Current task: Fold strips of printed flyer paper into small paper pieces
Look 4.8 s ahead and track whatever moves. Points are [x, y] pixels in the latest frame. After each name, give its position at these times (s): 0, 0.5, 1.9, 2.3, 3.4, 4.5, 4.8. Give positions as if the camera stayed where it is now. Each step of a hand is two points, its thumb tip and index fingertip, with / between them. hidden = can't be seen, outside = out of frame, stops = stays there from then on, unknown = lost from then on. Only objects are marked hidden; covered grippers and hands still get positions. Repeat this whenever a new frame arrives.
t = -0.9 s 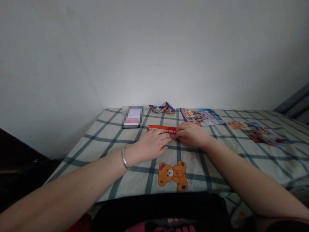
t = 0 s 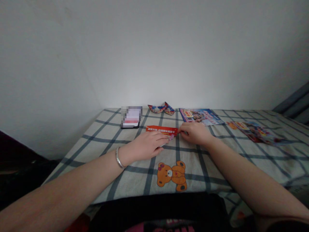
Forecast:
left hand: [163, 149]/[169, 142] [162, 148]/[166, 138] [164, 143]/[162, 129] [164, 142]/[163, 130] [156, 135]/[161, 135] [157, 136]/[164, 122] [156, 134]/[162, 122]
right hand: [183, 133]/[178, 133] [174, 138]/[171, 138] [171, 138]/[170, 137] [171, 136]/[171, 135] [172, 134]/[172, 133] [172, 145]/[165, 134] [177, 140]/[165, 134]

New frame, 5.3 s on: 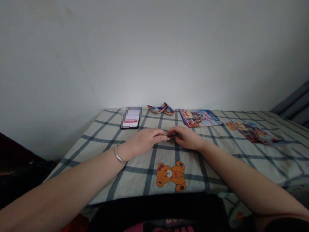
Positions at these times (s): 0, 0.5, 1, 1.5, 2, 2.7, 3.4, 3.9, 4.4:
colorful folded flyer paper: [168, 135] [166, 137] [168, 136] [167, 136] [167, 136] [165, 136] [163, 131] [163, 133] [166, 134]
left hand: [160, 139]/[167, 140] [160, 142]/[168, 142] [161, 139]/[167, 137] [158, 137]/[164, 137] [157, 137]/[164, 137] [160, 137]/[163, 134] [154, 130]/[156, 129] [155, 132]/[155, 130] [160, 141]/[166, 139]
right hand: [178, 138]/[168, 135] [174, 137]/[169, 132] [173, 138]/[167, 133] [174, 138]/[169, 134] [172, 139]/[169, 134] [170, 139]/[172, 139] [172, 134]/[173, 136] stops

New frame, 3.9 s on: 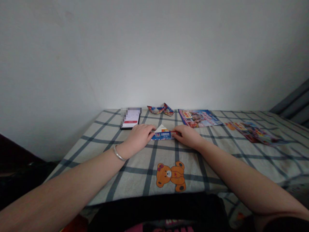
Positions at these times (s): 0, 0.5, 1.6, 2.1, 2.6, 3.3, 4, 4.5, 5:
left hand: [154, 132]/[155, 131] [159, 141]/[165, 140] [157, 144]/[166, 146] [158, 144]/[165, 145] [159, 144]/[166, 146] [159, 144]/[166, 146] [158, 150]/[168, 146] [160, 151]/[168, 146] [160, 151]/[167, 146]
right hand: [172, 134]/[172, 135] [173, 136]/[170, 134] [172, 142]/[170, 144] [172, 144]/[169, 146] [170, 143]/[169, 145] [168, 143]/[168, 144] [167, 141]/[169, 142] [169, 140]/[169, 141] [171, 143]/[168, 146]

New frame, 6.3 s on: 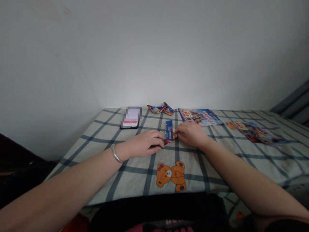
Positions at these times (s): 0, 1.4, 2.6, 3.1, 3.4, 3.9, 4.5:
colorful folded flyer paper: [169, 132] [167, 130] [168, 129] [167, 136] [166, 137] [167, 136] [167, 135]
left hand: [160, 148]/[163, 149] [157, 141]/[163, 132] [155, 130]/[157, 130] [153, 133]/[158, 134] [154, 137]/[163, 137] [161, 148]/[168, 143] [160, 148]/[167, 145]
right hand: [179, 133]/[175, 135] [171, 131]/[172, 117] [177, 126]/[173, 126] [175, 137]/[169, 138] [175, 139]/[169, 143] [175, 138]/[169, 141] [172, 142]/[171, 143]

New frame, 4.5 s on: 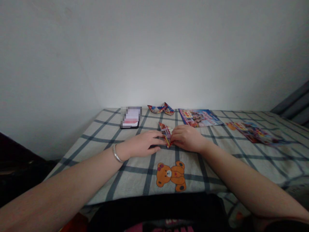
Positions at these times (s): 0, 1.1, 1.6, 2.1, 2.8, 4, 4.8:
left hand: [160, 148]/[167, 145] [159, 154]/[168, 148] [161, 154]/[168, 148] [160, 154]/[166, 152] [161, 154]/[169, 149] [161, 150]/[166, 151] [161, 145]/[164, 132]
right hand: [172, 142]/[171, 143] [168, 142]/[169, 143] [168, 143]/[168, 143] [168, 143]/[168, 137] [170, 144]/[165, 131] [174, 139]/[166, 130] [171, 139]/[165, 125]

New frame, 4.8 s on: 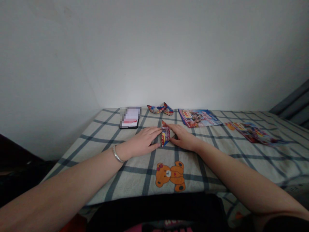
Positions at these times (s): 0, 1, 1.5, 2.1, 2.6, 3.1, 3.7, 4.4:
left hand: [160, 145]/[163, 132] [159, 145]/[169, 131] [158, 141]/[167, 129] [160, 140]/[163, 131] [161, 138]/[161, 131] [157, 136]/[162, 125] [159, 135]/[162, 131] [157, 136]/[165, 129]
right hand: [170, 139]/[164, 125] [169, 137]/[174, 111] [171, 135]/[170, 114] [171, 135]/[168, 117] [169, 138]/[167, 116] [169, 138]/[165, 121] [170, 134]/[170, 133] [171, 134]/[171, 135]

